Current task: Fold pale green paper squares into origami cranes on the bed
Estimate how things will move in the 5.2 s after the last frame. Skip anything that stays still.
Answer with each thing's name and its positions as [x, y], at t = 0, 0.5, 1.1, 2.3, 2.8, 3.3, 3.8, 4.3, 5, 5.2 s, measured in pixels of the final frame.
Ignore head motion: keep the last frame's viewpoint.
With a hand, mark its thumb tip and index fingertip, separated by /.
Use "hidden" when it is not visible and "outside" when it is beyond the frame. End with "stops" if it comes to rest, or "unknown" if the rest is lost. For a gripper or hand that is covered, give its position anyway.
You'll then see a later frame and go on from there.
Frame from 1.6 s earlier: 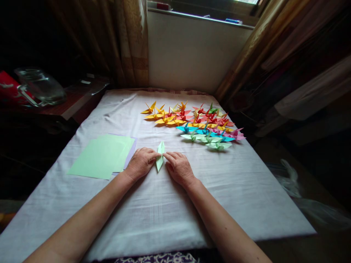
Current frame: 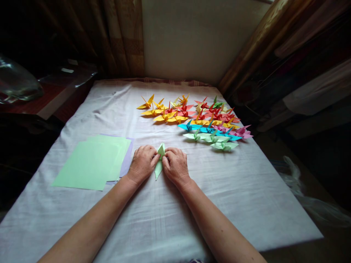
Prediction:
partly folded pale green paper crane: [160, 161] [160, 161] [160, 161] [160, 161] [160, 161] [162, 152] [156, 156] [157, 160] stops
left hand: [157, 155]/[156, 158] [158, 155]/[156, 157] [158, 154]/[156, 156] [159, 156]/[161, 154] [159, 156]/[160, 156] [163, 161]/[159, 158] [156, 152]/[157, 153] [155, 159]/[155, 158] [152, 164]/[160, 159] [152, 168]/[158, 161]
right hand: [164, 157]/[162, 159] [165, 155]/[165, 158] [166, 155]/[166, 152] [162, 157]/[163, 154] [169, 158]/[166, 153] [169, 163]/[160, 153] [163, 154]/[167, 139] [161, 154]/[162, 141] [164, 164]/[157, 160] [163, 163]/[159, 161]

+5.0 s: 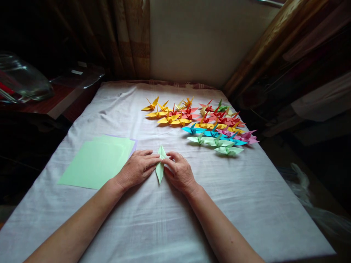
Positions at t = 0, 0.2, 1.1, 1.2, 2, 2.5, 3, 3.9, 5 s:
partly folded pale green paper crane: [161, 164] [161, 162] [161, 154] [162, 155] [162, 154] [161, 154] [161, 154] [169, 155] [165, 164]
left hand: [155, 166]/[163, 161] [155, 170]/[161, 163] [158, 159]/[157, 155] [158, 159]/[157, 156] [158, 160]/[159, 158] [157, 160]/[158, 157] [157, 160]/[157, 152] [167, 163]/[164, 153] [159, 164]/[157, 162]
right hand: [166, 167]/[160, 162] [166, 165]/[162, 163] [165, 159]/[165, 162] [165, 159]/[165, 162] [162, 161]/[163, 161] [163, 161]/[164, 160] [164, 161]/[163, 157] [172, 157]/[172, 151] [167, 164]/[165, 155]

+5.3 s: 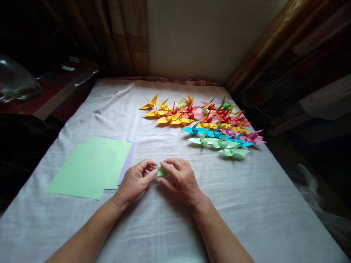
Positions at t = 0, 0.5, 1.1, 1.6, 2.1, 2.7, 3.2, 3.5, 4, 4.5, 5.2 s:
partly folded pale green paper crane: [161, 171] [161, 169] [160, 170] [159, 170] [162, 175] [161, 174] [159, 169] [158, 166] [154, 166] [159, 166] [154, 171]
left hand: [157, 171]/[156, 168] [157, 177]/[158, 166] [155, 174]/[158, 169] [156, 174]/[159, 168] [160, 178]/[160, 169] [158, 174]/[157, 175] [154, 166]/[152, 170] [149, 163]/[148, 166] [150, 175]/[157, 165] [150, 177]/[155, 165] [150, 184]/[155, 170]
right hand: [159, 177]/[159, 164] [164, 171]/[161, 166] [161, 172]/[160, 171] [161, 173]/[159, 172] [165, 171]/[164, 174] [164, 172]/[163, 167] [165, 164]/[162, 161] [162, 173]/[160, 160] [149, 182]/[153, 163] [163, 180]/[168, 161] [151, 180]/[154, 163]

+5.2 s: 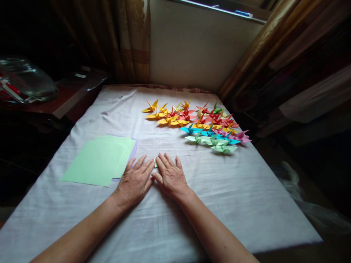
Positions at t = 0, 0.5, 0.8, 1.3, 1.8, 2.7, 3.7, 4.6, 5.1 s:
partly folded pale green paper crane: [156, 164] [159, 163] [160, 163] [160, 162] [163, 161] [165, 160] [163, 161] [163, 166] [163, 165]
left hand: [152, 175]/[156, 164] [154, 174]/[158, 164] [153, 175]/[159, 165] [152, 172]/[156, 166] [158, 169]/[158, 168] [162, 165]/[162, 162] [159, 167]/[161, 167] [156, 169]/[163, 167] [154, 171]/[162, 167]
right hand: [153, 172]/[155, 158] [157, 176]/[160, 160] [158, 181]/[159, 165] [153, 184]/[156, 165] [174, 166]/[174, 157] [168, 163]/[169, 160] [168, 165]/[166, 167] [168, 168]/[164, 169] [168, 173]/[163, 165]

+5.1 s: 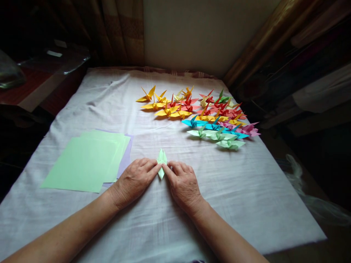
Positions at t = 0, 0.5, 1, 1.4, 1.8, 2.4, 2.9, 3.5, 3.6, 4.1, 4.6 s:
left hand: [153, 171]/[161, 166] [150, 173]/[159, 168] [154, 170]/[159, 169] [164, 173]/[157, 170] [159, 168]/[157, 165] [157, 165]/[159, 164] [155, 165]/[155, 159] [154, 162]/[154, 163] [154, 164]/[154, 165] [153, 168]/[156, 169] [153, 172]/[158, 170]
right hand: [168, 173]/[162, 164] [169, 174]/[162, 165] [169, 173]/[162, 163] [171, 172]/[164, 161] [167, 172]/[157, 161] [167, 164]/[168, 151] [164, 162]/[162, 148] [163, 162]/[161, 152] [162, 162]/[161, 158] [161, 166]/[159, 168] [164, 168]/[160, 169]

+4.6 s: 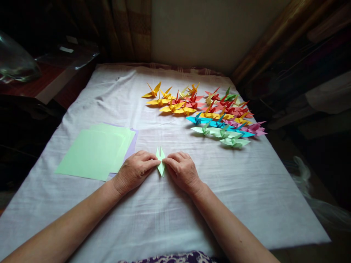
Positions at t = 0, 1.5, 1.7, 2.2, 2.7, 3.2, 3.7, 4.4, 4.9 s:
partly folded pale green paper crane: [161, 161] [160, 159] [159, 158] [159, 158] [160, 159] [164, 159] [168, 147] [164, 140] [165, 139]
left hand: [156, 165]/[161, 164] [153, 174]/[161, 170] [154, 174]/[161, 170] [154, 174]/[161, 170] [158, 164]/[152, 156] [160, 163]/[159, 154] [165, 153]/[166, 139] [161, 135]/[162, 137] [166, 137]/[164, 140]
right hand: [166, 162]/[162, 163] [163, 171]/[160, 161] [164, 171]/[160, 162] [163, 169]/[159, 162] [165, 170]/[161, 161] [172, 166]/[172, 152] [169, 151]/[171, 132] [167, 137]/[164, 135] [170, 133]/[166, 136]

